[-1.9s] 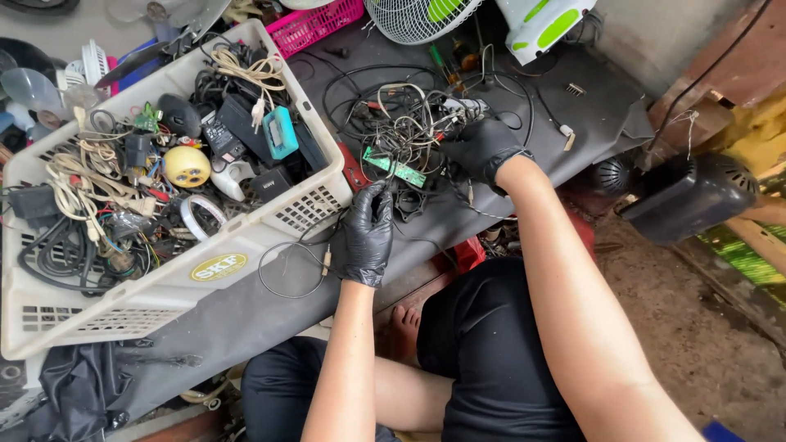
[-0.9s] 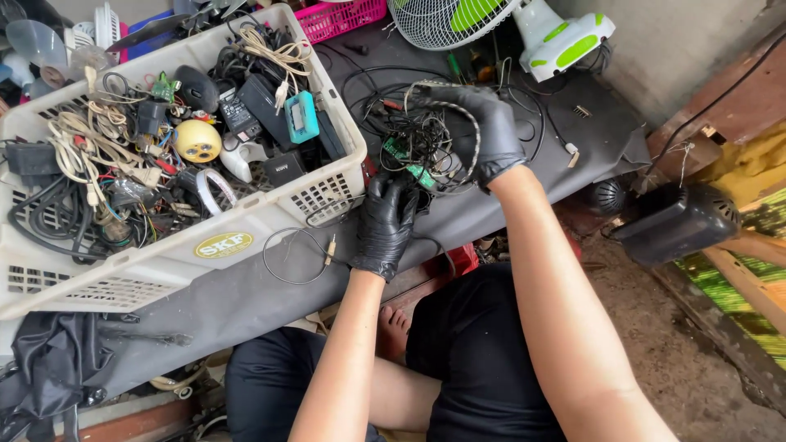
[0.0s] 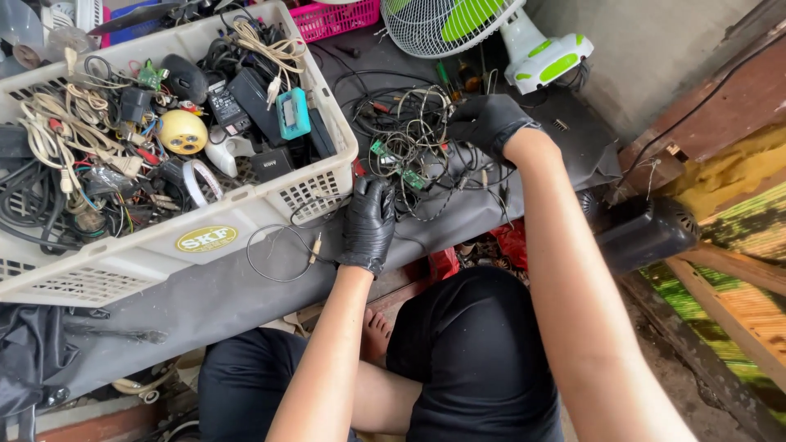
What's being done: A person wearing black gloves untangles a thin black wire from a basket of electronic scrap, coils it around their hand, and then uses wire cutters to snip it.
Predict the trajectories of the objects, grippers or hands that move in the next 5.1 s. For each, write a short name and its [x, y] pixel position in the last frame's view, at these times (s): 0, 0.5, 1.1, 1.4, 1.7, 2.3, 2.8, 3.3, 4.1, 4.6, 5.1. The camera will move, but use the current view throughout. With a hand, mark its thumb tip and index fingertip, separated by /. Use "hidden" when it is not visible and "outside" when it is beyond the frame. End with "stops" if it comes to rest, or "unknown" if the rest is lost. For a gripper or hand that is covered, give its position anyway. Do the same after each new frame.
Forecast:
braided black-and-white audio cable: [473, 153] [483, 44] [511, 100] [516, 132] [533, 108] [514, 107] [501, 107] [514, 82] [542, 30] [524, 81] [507, 98]
tangle of wires with green circuit board: [415, 141] [429, 126] [420, 133] [421, 131] [427, 133] [423, 122] [422, 127] [411, 134] [430, 118] [424, 130] [422, 128]
left hand: [391, 192]/[389, 188] [388, 213]/[393, 186] [390, 211]/[386, 193] [391, 209]/[387, 191] [392, 209]/[383, 181] [399, 198]/[391, 199] [399, 203]/[390, 200] [397, 206]/[389, 203] [398, 204]/[392, 197] [399, 206]/[391, 196] [404, 208]/[393, 181]
right hand: [453, 134]/[452, 125] [486, 8]/[487, 1] [481, 22]/[481, 17] [486, 71]/[471, 60] [479, 61]/[482, 54] unknown

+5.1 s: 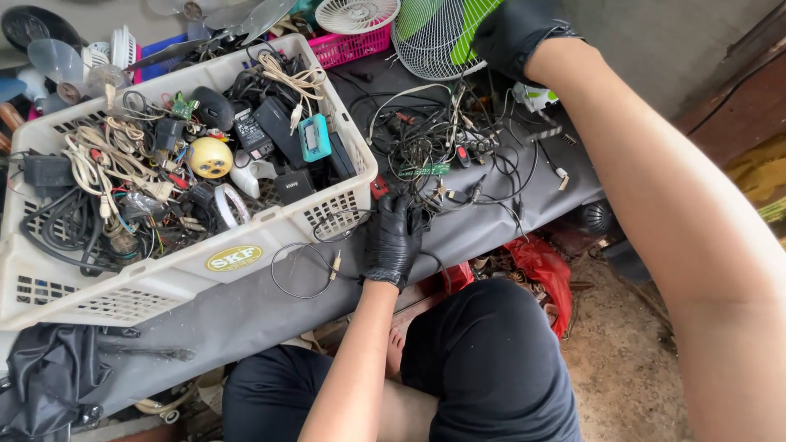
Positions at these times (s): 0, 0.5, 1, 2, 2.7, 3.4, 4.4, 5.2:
braided black-and-white audio cable: [516, 117] [530, 125] [535, 131] [530, 148] [507, 187] [499, 177] [395, 242] [372, 237]
left hand: [418, 221]/[408, 195] [411, 214]/[408, 201] [409, 216]/[409, 200] [409, 224]/[405, 202] [408, 222]/[406, 199] [412, 222]/[410, 197] [366, 258]/[363, 243] [373, 268]/[359, 255]
right hand: [486, 45]/[488, 43] [495, 50]/[499, 52] [503, 30]/[510, 31] [473, 83]/[484, 81] [486, 125]/[487, 126] [465, 69]/[458, 75] [376, 262]/[381, 273] [393, 225]/[395, 222]

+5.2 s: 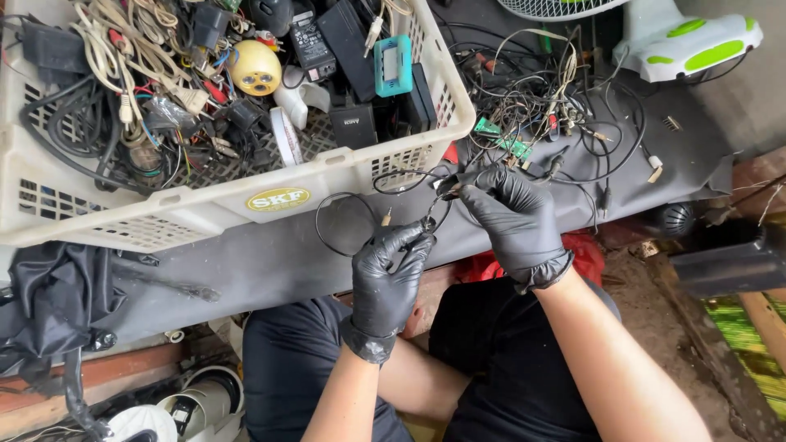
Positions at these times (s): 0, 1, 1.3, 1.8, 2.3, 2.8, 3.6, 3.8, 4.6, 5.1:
braided black-and-white audio cable: [440, 206] [445, 229] [439, 228] [447, 233] [444, 250] [398, 229] [435, 235] [436, 246] [427, 242] [419, 238]
left hand: [436, 243]/[424, 226] [445, 252]/[439, 239] [437, 242]/[438, 234] [451, 246]/[452, 238] [448, 259]/[447, 246] [401, 232]/[398, 225] [431, 245]/[431, 249] [430, 250]/[432, 256] [427, 246]/[430, 240] [425, 249]/[423, 237]
right hand: [466, 195]/[468, 193] [460, 188]/[463, 194] [459, 199]/[450, 187] [450, 201]/[447, 203] [442, 210]/[451, 235] [440, 240]/[440, 238] [451, 221]/[452, 198] [449, 223]/[444, 214] [451, 234]/[443, 226] [438, 223]/[430, 215]

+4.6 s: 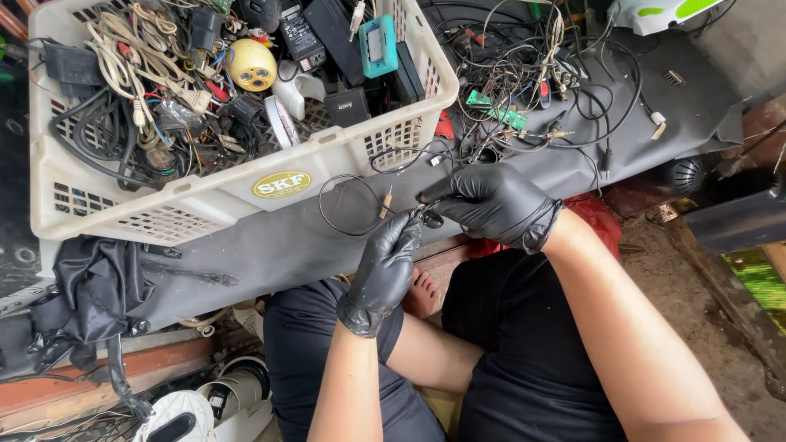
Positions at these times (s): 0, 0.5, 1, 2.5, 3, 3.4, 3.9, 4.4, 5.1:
braided black-and-white audio cable: [420, 214] [412, 210] [408, 207] [357, 231] [380, 216] [430, 238] [439, 242] [432, 227] [421, 219]
left hand: [421, 219]/[425, 213] [420, 222]/[418, 211] [406, 222]/[405, 205] [326, 222]/[349, 223] [371, 211]/[391, 211] [426, 226]/[439, 235] [452, 243]/[458, 243] [433, 244]/[429, 256] [416, 227]/[425, 214]
right hand: [440, 202]/[433, 195] [426, 191]/[418, 184] [424, 205]/[424, 213] [392, 242]/[391, 216] [414, 229]/[418, 233] [421, 203]/[421, 206] [417, 202]/[446, 213] [426, 197]/[440, 206] [418, 190]/[424, 177]

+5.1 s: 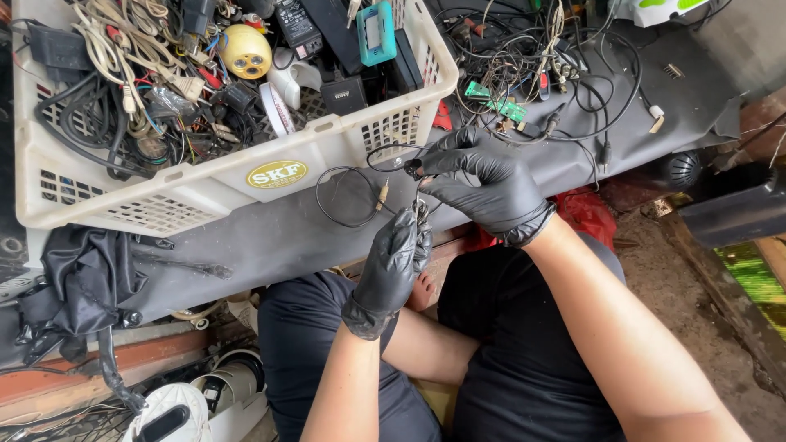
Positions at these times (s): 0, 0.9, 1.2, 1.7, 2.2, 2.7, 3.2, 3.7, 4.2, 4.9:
braided black-and-white audio cable: [420, 211] [414, 209] [412, 204] [402, 200] [338, 225] [341, 214] [405, 218] [412, 205] [408, 197] [405, 222]
left hand: [415, 220]/[424, 208] [418, 214]/[423, 206] [419, 224]/[413, 203] [392, 203]/[405, 205] [297, 214]/[333, 226] [314, 202]/[348, 223] [412, 246]/[406, 208] [408, 219]/[425, 228] [423, 232]/[412, 198] [406, 214]/[417, 207]
right hand: [418, 181]/[424, 168] [414, 190]/[424, 178] [418, 195]/[424, 154] [414, 202]/[409, 189] [399, 237]/[402, 236] [407, 244]/[414, 235] [398, 233]/[406, 214] [419, 191]/[415, 181] [425, 158]/[433, 126] [393, 191]/[402, 192]

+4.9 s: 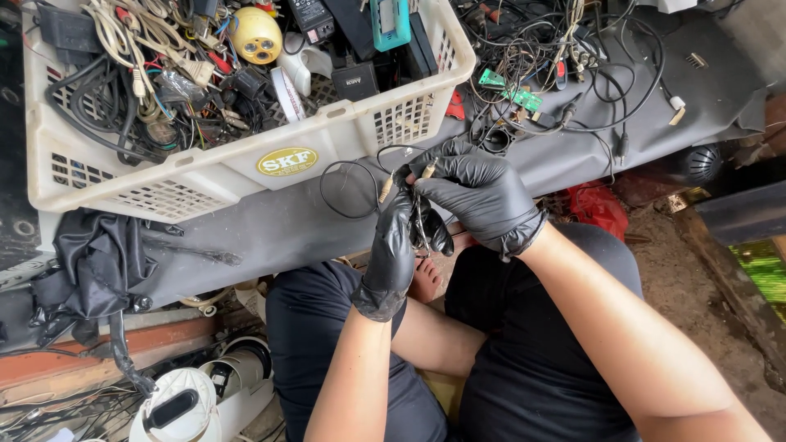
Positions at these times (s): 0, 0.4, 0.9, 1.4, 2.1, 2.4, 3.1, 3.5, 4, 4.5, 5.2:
braided black-and-white audio cable: [419, 215] [422, 194] [429, 198] [428, 199] [436, 196] [451, 195] [452, 201] [424, 182] [268, 174] [264, 170] [258, 174]
white tape roll: [287, 95] [287, 95] [287, 95] [287, 95] [287, 95] [287, 95] [287, 95] [287, 95] [287, 95] [294, 91] [263, 59]
left hand: [419, 206]/[430, 200] [417, 206]/[432, 217] [427, 213]/[442, 224] [437, 227]/[435, 208] [434, 205]/[448, 203] [455, 214]/[459, 205] [451, 221]/[458, 231] [421, 206]/[436, 223] [290, 207]/[304, 212] [289, 202]/[301, 209] [287, 207]/[301, 216]
right hand: [409, 183]/[418, 184] [417, 172]/[424, 181] [436, 163]/[414, 134] [428, 177]/[431, 187] [434, 160]/[434, 175] [445, 148]/[443, 154] [455, 145]/[447, 169] [449, 129]/[434, 140] [321, 78]/[247, 87] [304, 106]/[305, 93] [294, 104]/[276, 96]

